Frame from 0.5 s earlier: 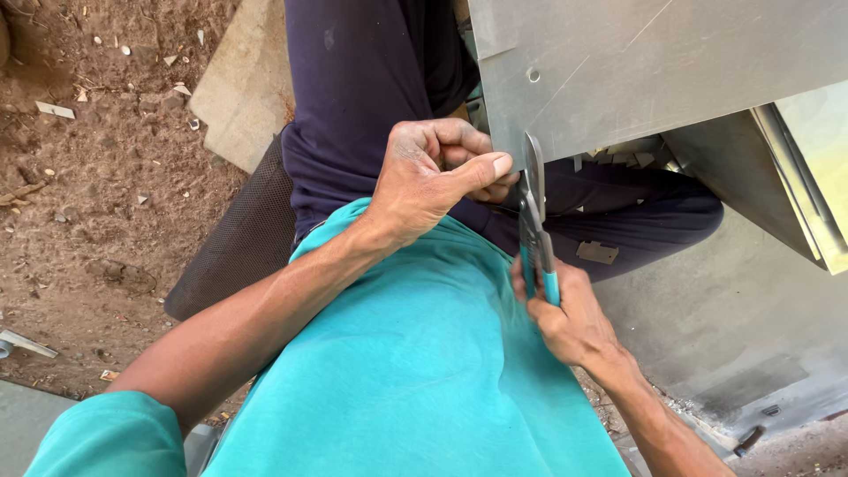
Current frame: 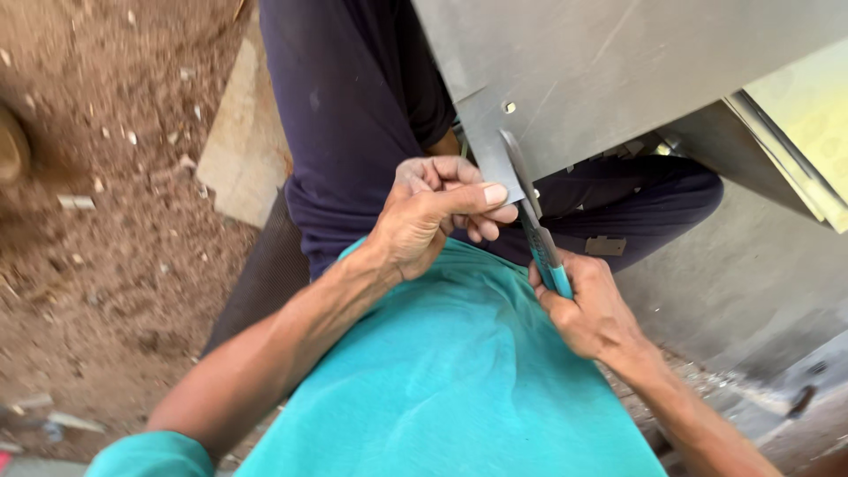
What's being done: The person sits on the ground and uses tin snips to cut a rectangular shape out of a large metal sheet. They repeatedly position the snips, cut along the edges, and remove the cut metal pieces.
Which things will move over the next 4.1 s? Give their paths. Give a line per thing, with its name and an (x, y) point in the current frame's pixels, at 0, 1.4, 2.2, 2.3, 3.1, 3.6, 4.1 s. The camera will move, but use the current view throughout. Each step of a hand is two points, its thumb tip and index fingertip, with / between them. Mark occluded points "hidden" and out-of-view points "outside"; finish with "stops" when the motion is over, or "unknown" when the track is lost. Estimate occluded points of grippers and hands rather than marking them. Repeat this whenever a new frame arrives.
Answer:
tin snips with teal handles: (533, 219) (648, 184) (654, 225) (635, 251) (651, 261) (630, 238) (616, 203)
large gray metal sheet: (610, 66) (651, 58) (655, 86) (639, 75) (680, 110) (625, 95) (598, 43)
left hand: (494, 189)/(490, 192) (538, 156)/(528, 99) (628, 148)/(616, 137) (660, 183)/(649, 170) (721, 221)/(709, 211) (687, 203)/(675, 194) (566, 117)/(540, 95)
right hand: (545, 281)/(541, 279) (696, 248)/(657, 221) (651, 307)/(624, 276) (607, 322)/(587, 288) (604, 307)/(597, 281) (577, 280)/(568, 273) (601, 272)/(589, 259)

